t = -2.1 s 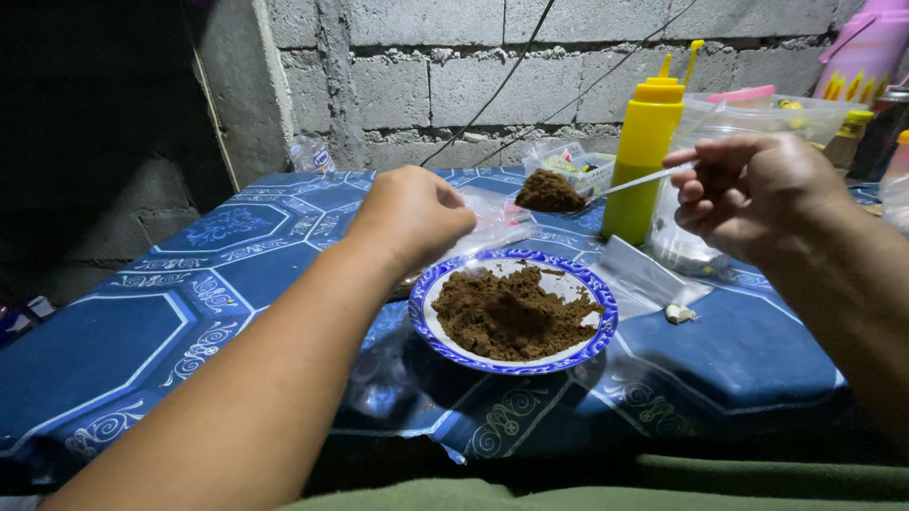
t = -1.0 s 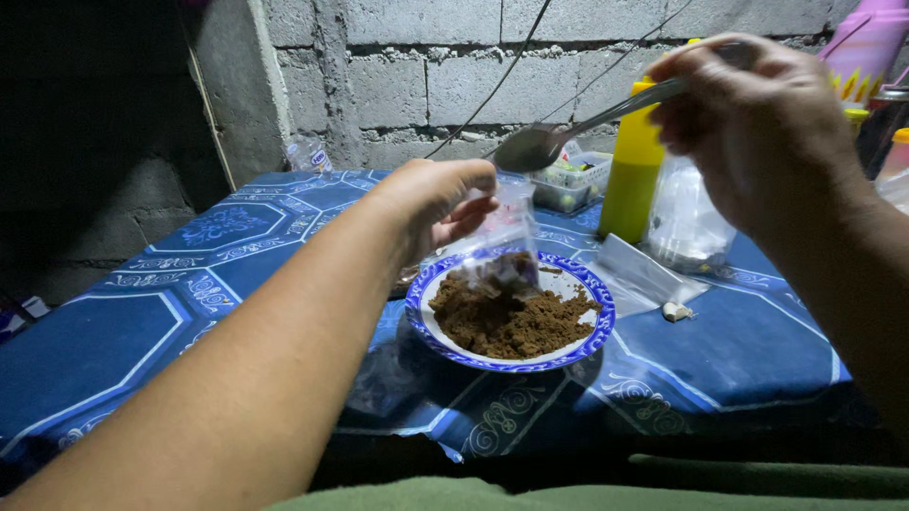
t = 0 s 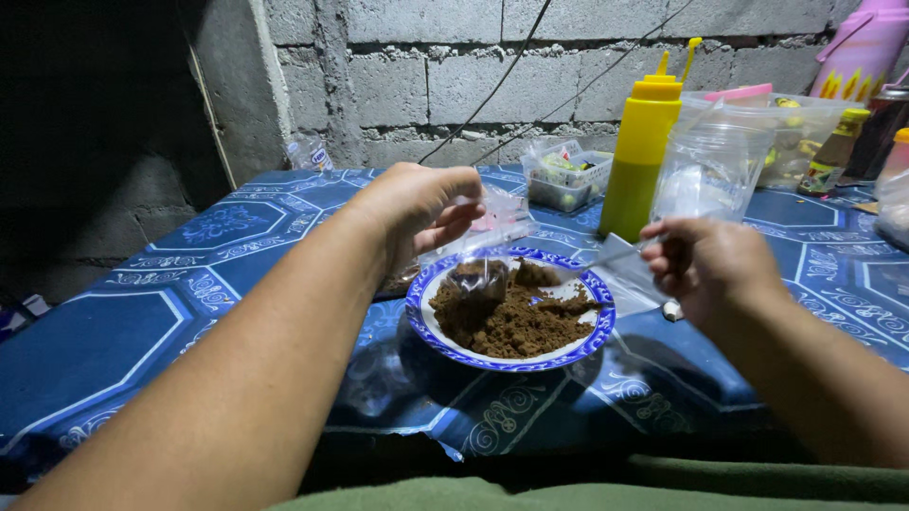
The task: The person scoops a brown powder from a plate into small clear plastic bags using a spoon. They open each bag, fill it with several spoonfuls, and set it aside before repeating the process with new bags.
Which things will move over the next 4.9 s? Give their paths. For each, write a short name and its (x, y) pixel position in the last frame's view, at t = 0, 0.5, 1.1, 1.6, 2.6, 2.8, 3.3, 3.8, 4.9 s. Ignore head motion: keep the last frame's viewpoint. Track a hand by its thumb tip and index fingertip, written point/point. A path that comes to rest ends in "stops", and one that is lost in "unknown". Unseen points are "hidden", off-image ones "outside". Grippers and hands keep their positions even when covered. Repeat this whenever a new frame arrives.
metal spoon: (596, 264) (590, 170) (581, 122) (581, 294) stops
small clear plastic bag: (480, 253) (490, 252) (493, 238) (506, 234) (538, 215) (538, 221) (584, 190) (569, 206) (558, 216)
left hand: (483, 192)/(476, 196) (508, 189)/(508, 202) (490, 171)/(485, 170) (506, 167)/(497, 165) (520, 151)/(512, 153) (549, 159)/(545, 166) (559, 198)/(549, 181) (542, 212)/(543, 210) (508, 112)/(513, 164)
right hand: (666, 226)/(651, 233) (685, 101)/(674, 111) (685, 72)/(664, 84) (647, 266)/(652, 269) (568, 227)/(566, 217) (563, 227)/(556, 203) (588, 155)/(584, 159) (577, 172)/(573, 175) (551, 189)/(559, 195)

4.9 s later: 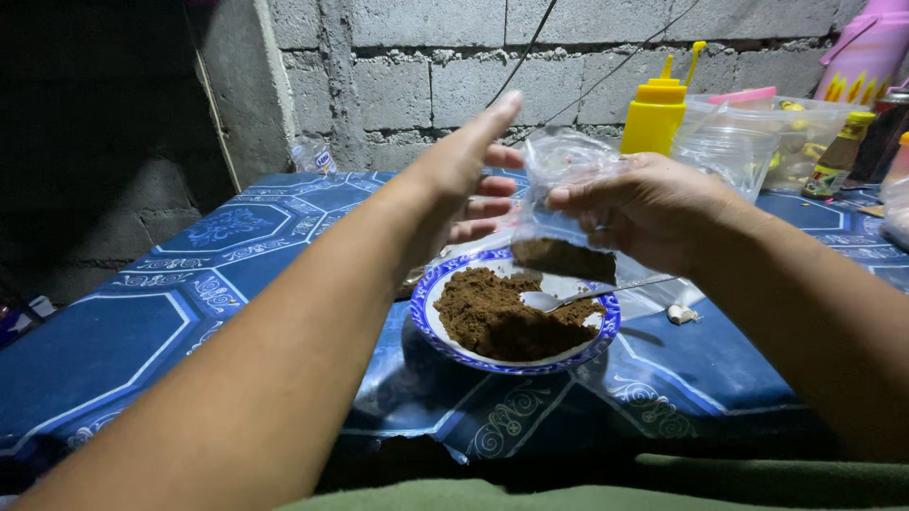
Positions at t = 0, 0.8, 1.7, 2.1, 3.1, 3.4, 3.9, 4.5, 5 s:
metal spoon: (585, 295) (585, 295) (586, 271) (578, 261) (572, 149) (602, 87) (613, 197) (590, 259) (577, 287)
small clear plastic bag: (562, 220) (518, 238) (495, 237) (487, 246) (504, 249) (500, 239) (432, 206) (383, 269) (370, 271)
left hand: (513, 117)/(518, 168) (499, 178)/(510, 170) (474, 173)/(493, 165) (475, 177)/(491, 174) (501, 181)/(493, 192) (492, 172)/(491, 181) (403, 133)/(414, 132) (346, 229)/(351, 237) (352, 222)/(351, 230)
right hand: (556, 193)/(564, 199) (558, 211)/(558, 203) (637, 230)/(617, 245) (615, 224)/(599, 234) (637, 86)/(621, 110) (737, 11)/(702, 44) (702, 143)/(683, 162) (666, 212)/(644, 228) (647, 251)/(630, 263)

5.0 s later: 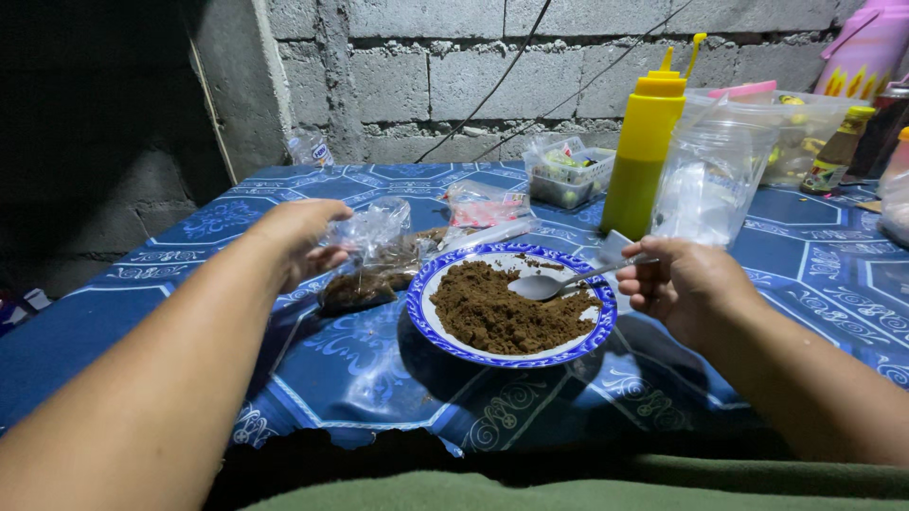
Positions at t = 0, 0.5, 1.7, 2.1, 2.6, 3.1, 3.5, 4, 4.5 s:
small clear plastic bag: (364, 260) (350, 247) stops
small clear plastic bag: hidden hidden (644, 259) (668, 201) (639, 125) (625, 136) (612, 157) (603, 183) (604, 179)
left hand: (348, 213)/(348, 221) (398, 209)/(356, 162) (504, 248)/(490, 215) (514, 234)/(497, 200) (579, 159)/(508, 130) (551, 200)/(557, 190) (526, 192)/(532, 220) (535, 206)/(540, 234) (519, 206)/(526, 218)
right hand: (645, 242)/(629, 254) (697, 248)/(694, 255) (685, 236)/(687, 237) (714, 159)/(707, 163) (694, 104)/(665, 111) (716, 97)/(680, 106) (701, 139)/(677, 144) (688, 153)/(663, 164) (688, 170)/(680, 180)

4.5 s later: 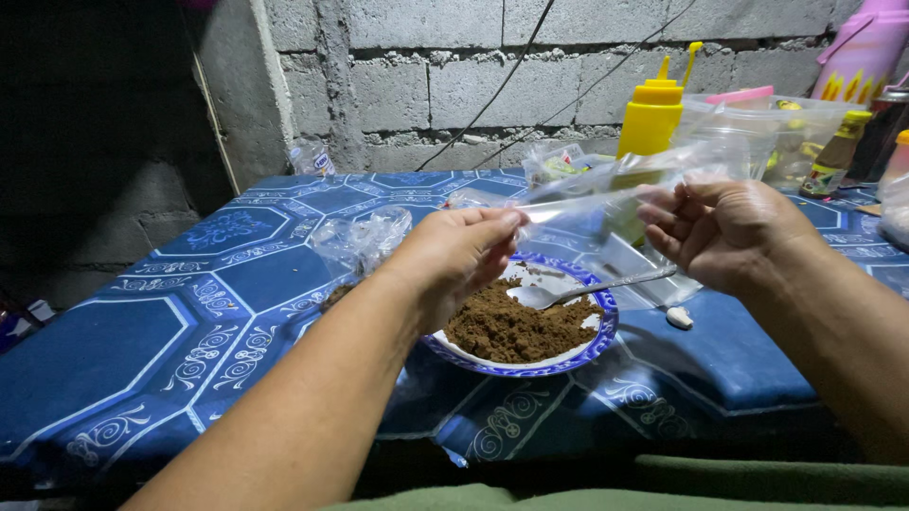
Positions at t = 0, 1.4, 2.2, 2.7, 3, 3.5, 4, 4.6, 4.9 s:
small clear plastic bag: (604, 192) (552, 216) (575, 230) (543, 224) (555, 224) (553, 237) (529, 247) (511, 255) (501, 239)
left hand: (519, 219)/(527, 231) (543, 157)/(530, 212) (580, 221)/(568, 229) (529, 203)/(517, 232) (553, 235)/(553, 228) (539, 236)/(523, 222) (496, 246)/(495, 222) (494, 247)/(511, 229) (475, 245)/(484, 217)
right hand: (687, 181)/(679, 192) (558, 180)/(555, 198) (586, 198)/(599, 198) (564, 219)/(570, 210) (571, 208)/(574, 205) (565, 234)/(582, 215) (558, 239)/(566, 218) (549, 272)/(554, 282) (624, 206)/(619, 199)

